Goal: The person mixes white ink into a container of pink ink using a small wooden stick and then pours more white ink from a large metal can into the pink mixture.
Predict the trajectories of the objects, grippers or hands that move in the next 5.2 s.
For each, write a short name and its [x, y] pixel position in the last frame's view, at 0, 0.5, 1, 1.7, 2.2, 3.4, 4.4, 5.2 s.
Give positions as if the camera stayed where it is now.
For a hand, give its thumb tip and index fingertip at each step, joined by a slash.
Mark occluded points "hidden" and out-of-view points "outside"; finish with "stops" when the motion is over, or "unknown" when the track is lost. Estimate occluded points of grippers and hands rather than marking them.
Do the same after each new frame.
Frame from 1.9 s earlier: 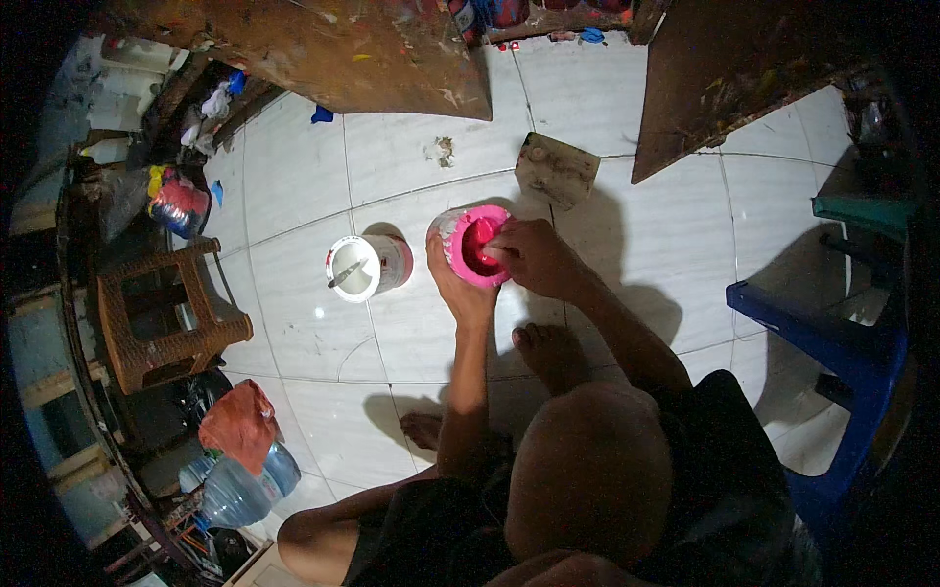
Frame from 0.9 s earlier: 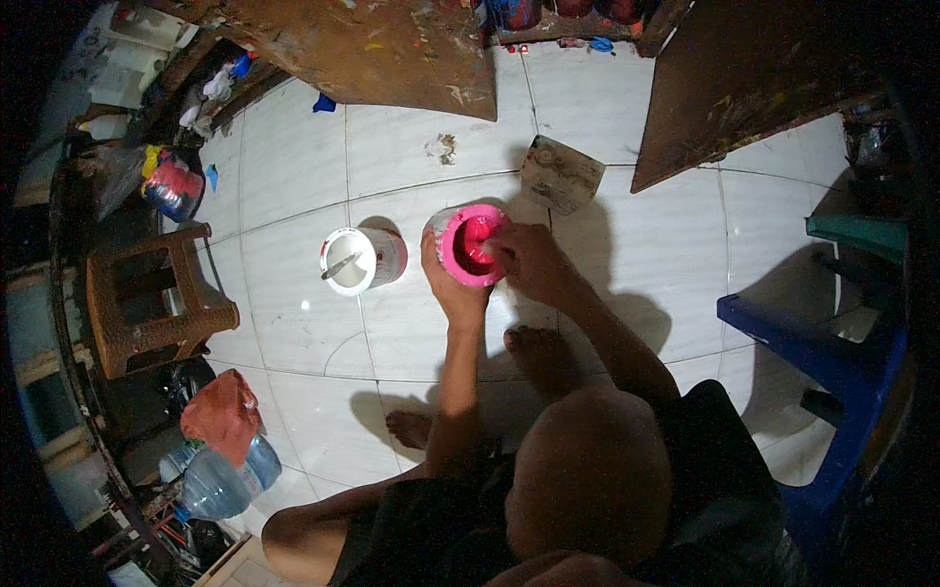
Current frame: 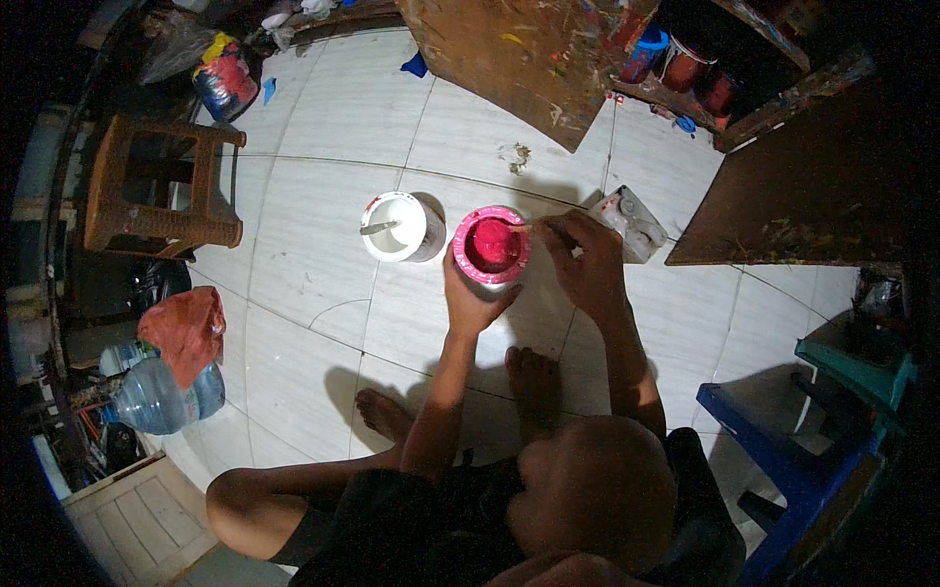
dark red metal can of white ink: [402, 227] [397, 229] [405, 220] [415, 224] [418, 220] [421, 216] stops
small wooden stirring stick: [524, 227] [503, 228] hidden hidden hidden [518, 243] stops
metal spoon: [379, 227] [379, 227] [389, 219] [427, 241] [458, 209] [482, 200] stops
left hand: [517, 282]/[463, 238] [437, 244]/[373, 218] [433, 251]/[364, 195] [438, 246]/[374, 184] [436, 237]/[382, 189] [433, 234]/[405, 205] [431, 232]/[405, 203] [425, 228]/[405, 200]
right hand: [544, 231]/[543, 225] [503, 221]/[509, 217] [412, 217]/[398, 170] [440, 281]/[422, 247] [471, 230]/[471, 211] [511, 219]/[504, 199] [511, 210]/[504, 194] [511, 209]/[504, 193]

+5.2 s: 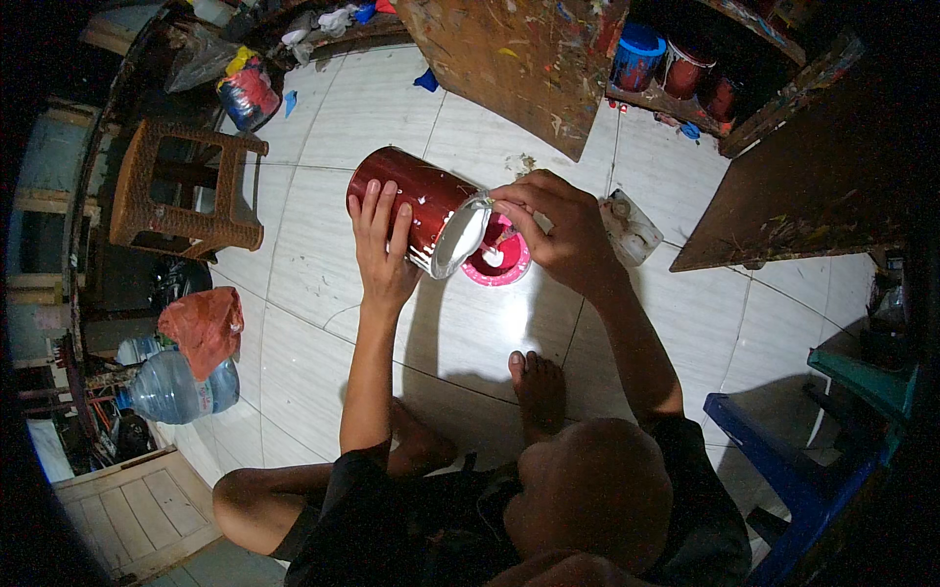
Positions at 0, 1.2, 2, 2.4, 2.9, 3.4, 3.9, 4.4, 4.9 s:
metal spoon: [486, 201] [484, 205] [479, 217] [477, 221] [469, 244] [495, 238] [492, 256] [493, 247] [443, 231]
right hand: [505, 210]/[498, 194] [506, 213]/[499, 198] [510, 223]/[504, 210] [509, 226]/[502, 217] [529, 262]/[522, 252] [551, 290]/[546, 273] [557, 308]/[551, 296] [546, 289]/[539, 273] [488, 245]/[477, 229]

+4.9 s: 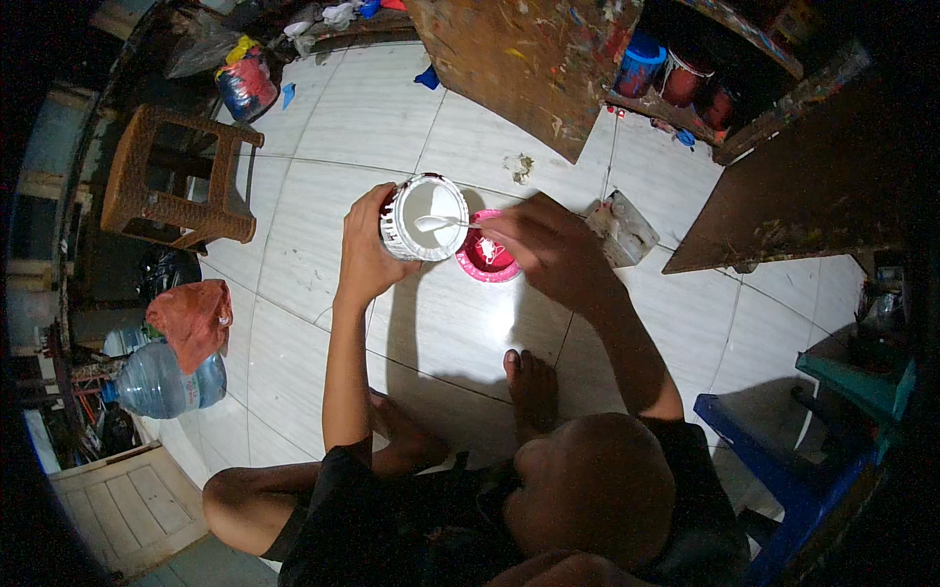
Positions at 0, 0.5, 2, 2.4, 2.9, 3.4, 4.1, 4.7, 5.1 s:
pink ink container: [491, 249] [491, 249] [501, 242] [507, 241] stops
dark red metal can of white ink: [425, 219] [402, 215] [397, 225] stops
small wooden stirring stick: [510, 230] [508, 230] [514, 233] [525, 233] [526, 243] [534, 230] [539, 234] [538, 231] [532, 239]
metal spoon: [449, 223] [406, 192] [386, 206] stops
left hand: [417, 260]/[392, 186] [430, 255]/[385, 194] [523, 270]/[480, 215] stops
right hand: [493, 240]/[484, 223] [510, 233]/[521, 227] [521, 247]/[520, 240] [524, 245]/[524, 237] [530, 242]/[529, 246] [527, 240]/[533, 245] [529, 238]/[532, 237] stops

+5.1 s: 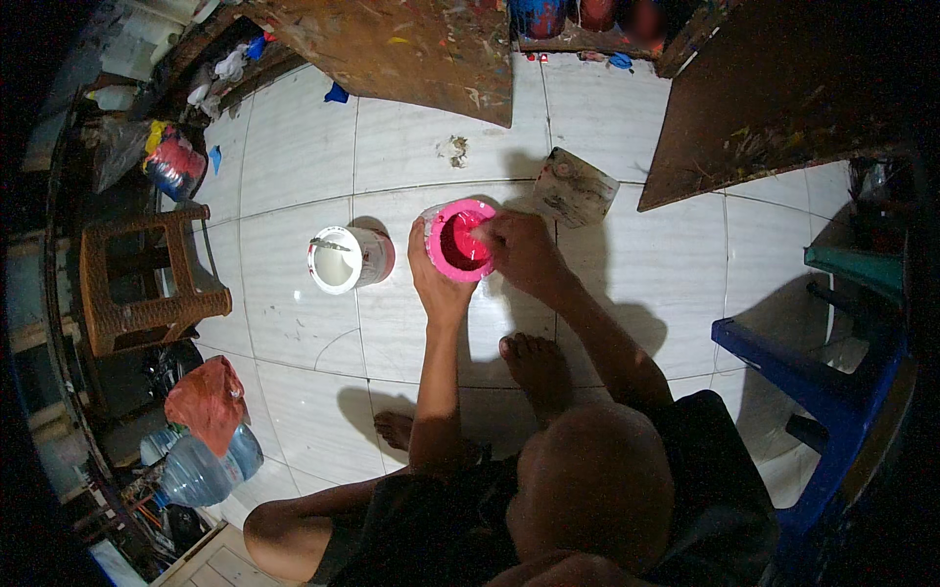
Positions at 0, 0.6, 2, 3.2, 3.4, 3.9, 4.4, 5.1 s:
right hand: [478, 229]/[482, 224] [484, 229]/[481, 225] [488, 235]/[482, 230] [488, 235]/[486, 234] [488, 234]/[483, 232] [480, 248]/[480, 242] [479, 229]/[484, 231] [483, 239]/[485, 235]

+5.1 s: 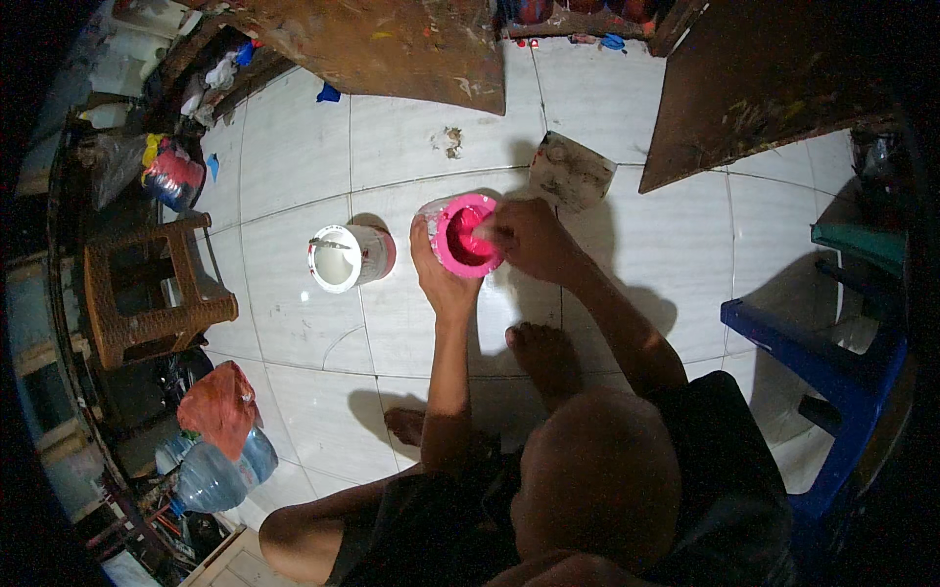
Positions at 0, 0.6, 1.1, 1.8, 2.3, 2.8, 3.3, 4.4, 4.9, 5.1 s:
small wooden stirring stick: [482, 232] [479, 235] [480, 212] [487, 231] [487, 213] [489, 237] [480, 214] [484, 236] [483, 211] [479, 213]

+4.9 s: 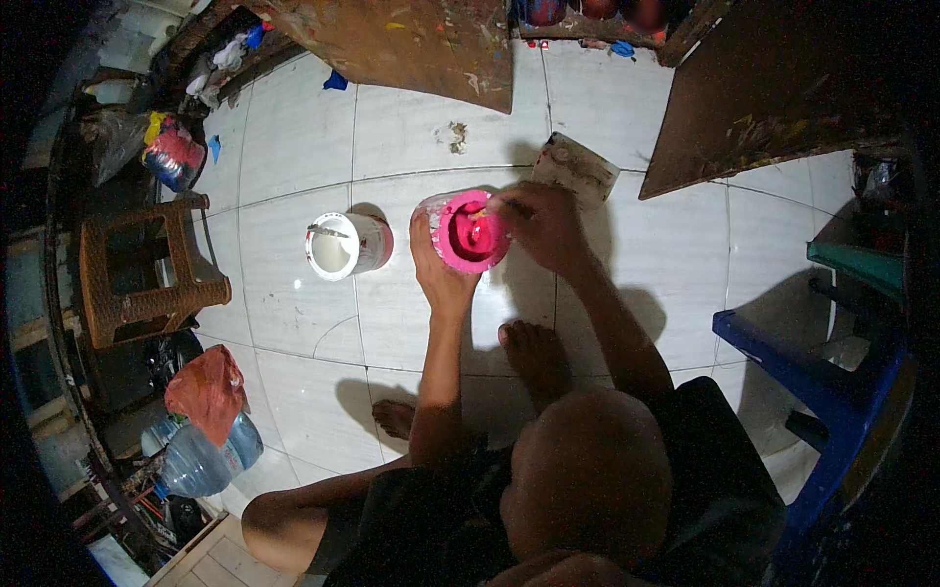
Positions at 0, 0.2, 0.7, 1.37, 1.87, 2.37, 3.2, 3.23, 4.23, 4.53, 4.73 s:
small wooden stirring stick: [483, 211] [479, 213] [475, 239] [476, 227] [482, 228] [475, 224] [487, 216] [493, 212] [485, 211] [479, 240] [482, 236]

